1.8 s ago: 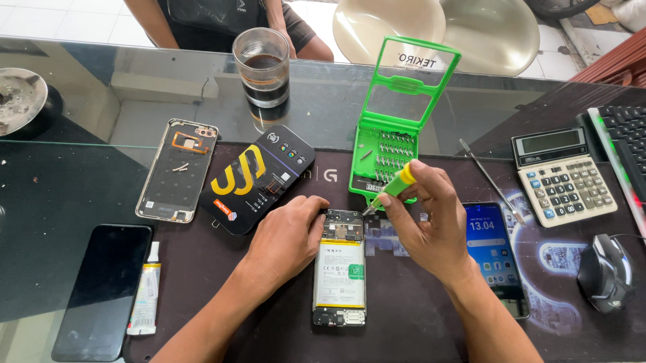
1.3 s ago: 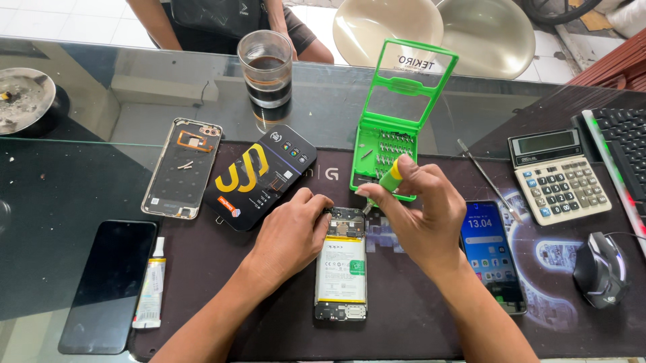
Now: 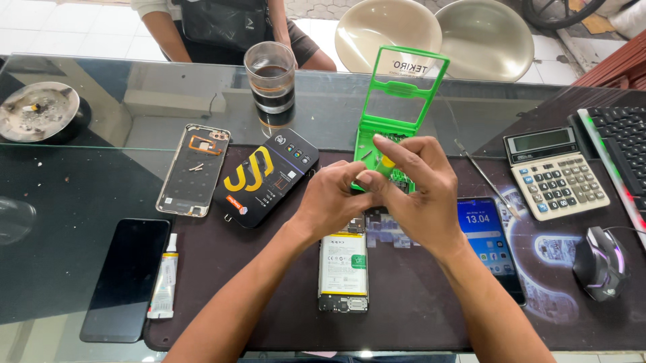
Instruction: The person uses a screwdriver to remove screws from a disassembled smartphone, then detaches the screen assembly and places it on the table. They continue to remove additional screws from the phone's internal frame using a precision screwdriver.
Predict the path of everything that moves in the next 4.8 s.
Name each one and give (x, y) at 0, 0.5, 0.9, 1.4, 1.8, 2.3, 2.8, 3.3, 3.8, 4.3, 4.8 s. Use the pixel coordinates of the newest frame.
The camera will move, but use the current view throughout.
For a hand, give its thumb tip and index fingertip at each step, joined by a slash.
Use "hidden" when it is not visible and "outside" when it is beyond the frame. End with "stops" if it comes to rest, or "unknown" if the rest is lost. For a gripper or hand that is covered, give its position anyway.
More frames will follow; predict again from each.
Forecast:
green precision screwdriver with yellow cap: (382, 169) (384, 182) (387, 182) (392, 179) (397, 176) (404, 176) (407, 178) (405, 179) (386, 178) (388, 179) (388, 173)
left hand: (383, 194)/(368, 195) (383, 204)/(368, 191) (385, 205)/(372, 194) (387, 203)/(384, 189) (380, 194)/(375, 183) (351, 208)/(352, 207) (357, 211)/(362, 209) (359, 210)/(361, 209) (371, 205)/(384, 184) (380, 201)/(373, 192) (379, 200)/(375, 191)
right hand: (371, 171)/(383, 140) (373, 181)/(388, 150) (375, 185)/(396, 149) (386, 181)/(405, 148) (389, 178)/(414, 146) (414, 159)/(440, 135) (417, 157)/(444, 139) (409, 165)/(436, 144) (381, 178)/(397, 147) (366, 188)/(380, 157) (373, 187)/(390, 149)

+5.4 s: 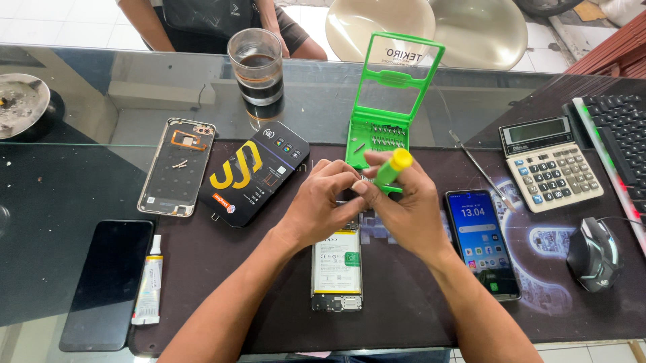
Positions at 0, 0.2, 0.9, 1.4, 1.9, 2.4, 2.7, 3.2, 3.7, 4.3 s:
green precision screwdriver with yellow cap: (387, 174) (384, 170) (399, 164) (395, 165) (389, 169) (390, 173) (389, 168) (385, 171) (382, 168) (393, 172)
left hand: (367, 198)/(362, 193) (367, 195)/(360, 177) (336, 201)/(340, 199) (337, 206)/(341, 203) stops
right hand: (359, 184)/(370, 153) (358, 184)/(376, 149) (385, 176)/(414, 127) (380, 179)/(404, 132) (372, 184)/(387, 143) (369, 185)/(380, 145) (372, 184)/(388, 139) (367, 186)/(384, 143) (366, 187)/(390, 139) (372, 181)/(388, 144)

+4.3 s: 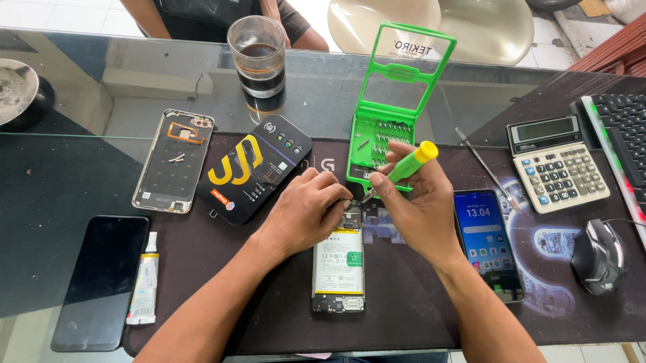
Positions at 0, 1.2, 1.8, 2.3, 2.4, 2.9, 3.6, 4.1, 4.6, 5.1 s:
green precision screwdriver with yellow cap: (401, 171) (417, 162) (428, 155) (398, 175) (397, 177) (394, 202) (407, 168) (408, 169) (391, 183) (387, 183)
left hand: (345, 204)/(347, 202) (354, 202)/(350, 205) (345, 201)/(347, 198) (350, 210)/(348, 204) (347, 206)/(344, 203) (336, 202)/(335, 203) (354, 201)/(350, 203) (362, 209)/(357, 215) (360, 219)/(354, 222) (357, 218)/(350, 223)
right hand: (379, 180)/(396, 142) (400, 172)/(437, 127) (414, 161)/(454, 120) (393, 163)/(434, 129) (394, 164)/(428, 143) (397, 190)/(426, 214) (420, 152)/(416, 143) (402, 163)/(410, 149) (377, 188)/(391, 164) (373, 190)/(387, 168)

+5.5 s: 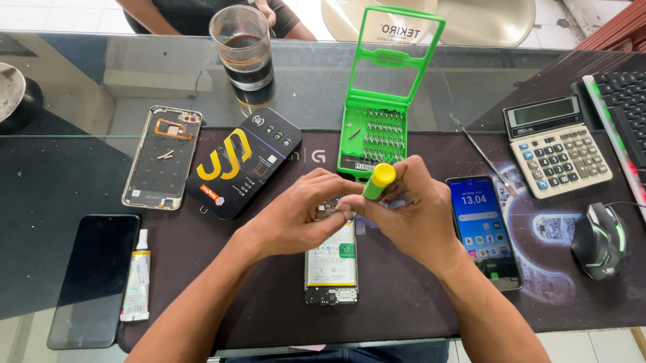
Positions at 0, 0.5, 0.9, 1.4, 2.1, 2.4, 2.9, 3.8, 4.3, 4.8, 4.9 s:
green precision screwdriver with yellow cap: (373, 190) (370, 191) (368, 190) (366, 184) (361, 192) (365, 191) (363, 193) (376, 183) (364, 185) (405, 166) (409, 162)
left hand: (352, 212)/(366, 201) (355, 207)/(365, 203) (346, 193)/(364, 168) (377, 192)/(366, 173) (392, 213)/(372, 176) (387, 206)/(375, 177) (395, 212)/(365, 183) (382, 194)/(383, 177) (389, 203)/(363, 187) (333, 162)/(339, 151) (341, 171)/(347, 166)
right hand: (350, 199)/(385, 187) (347, 201)/(384, 188) (350, 202)/(368, 191) (360, 211)/(358, 207) (351, 216)/(357, 206) (356, 223)/(351, 203) (359, 219)/(344, 193) (361, 212)/(345, 175) (363, 207)/(360, 201) (390, 174)/(420, 109) (400, 165)/(440, 99)

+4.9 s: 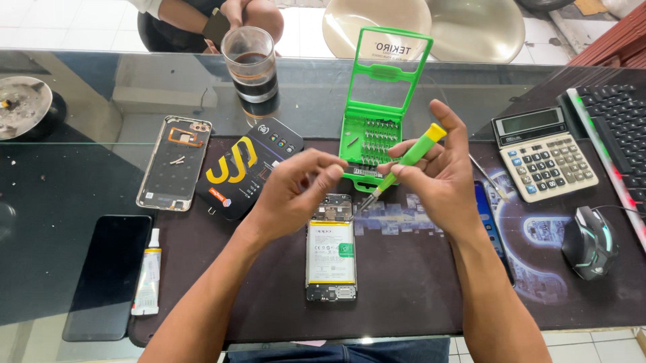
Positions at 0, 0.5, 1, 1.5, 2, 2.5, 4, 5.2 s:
green precision screwdriver with yellow cap: (404, 164) (402, 159) (397, 159) (394, 162) (353, 179) (348, 181) (330, 186) (341, 181)
left hand: (341, 171)/(347, 168) (343, 202)/(338, 204) (353, 194)/(346, 194) (342, 197)/(354, 193) (334, 204)/(314, 211) (326, 205)/(307, 211) (335, 202)/(309, 201) (334, 215)/(349, 190)
right hand: (395, 167)/(430, 108) (400, 152)/(433, 110) (385, 159)/(420, 120) (378, 165)/(418, 123) (330, 195)/(367, 147) (325, 197)/(360, 150) (323, 196)/(335, 166) (323, 200)/(342, 143)

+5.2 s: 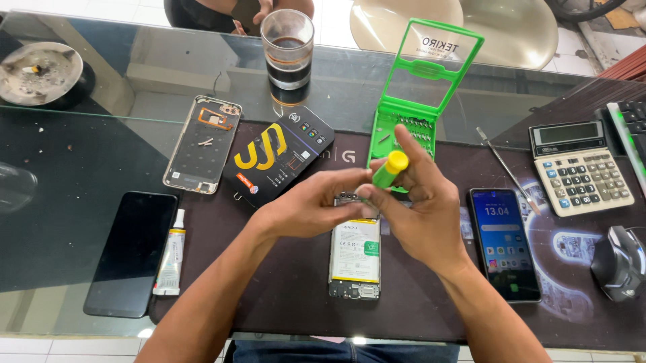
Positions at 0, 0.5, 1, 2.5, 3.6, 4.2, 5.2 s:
green precision screwdriver with yellow cap: (384, 177) (380, 177) (383, 176) (391, 201) (363, 161) (358, 164) (355, 162)
left hand: (371, 212)/(387, 188) (369, 208)/(383, 196) (375, 205)/(376, 203) (335, 216)/(334, 215) (341, 188)/(343, 189) (337, 190)/(333, 194) (341, 182)/(352, 162)
right hand: (361, 195)/(389, 139) (362, 198)/(385, 144) (360, 195)/(386, 139) (395, 201)/(411, 196) (355, 164)/(376, 121) (350, 166)/(371, 125) (337, 173)/(359, 131)

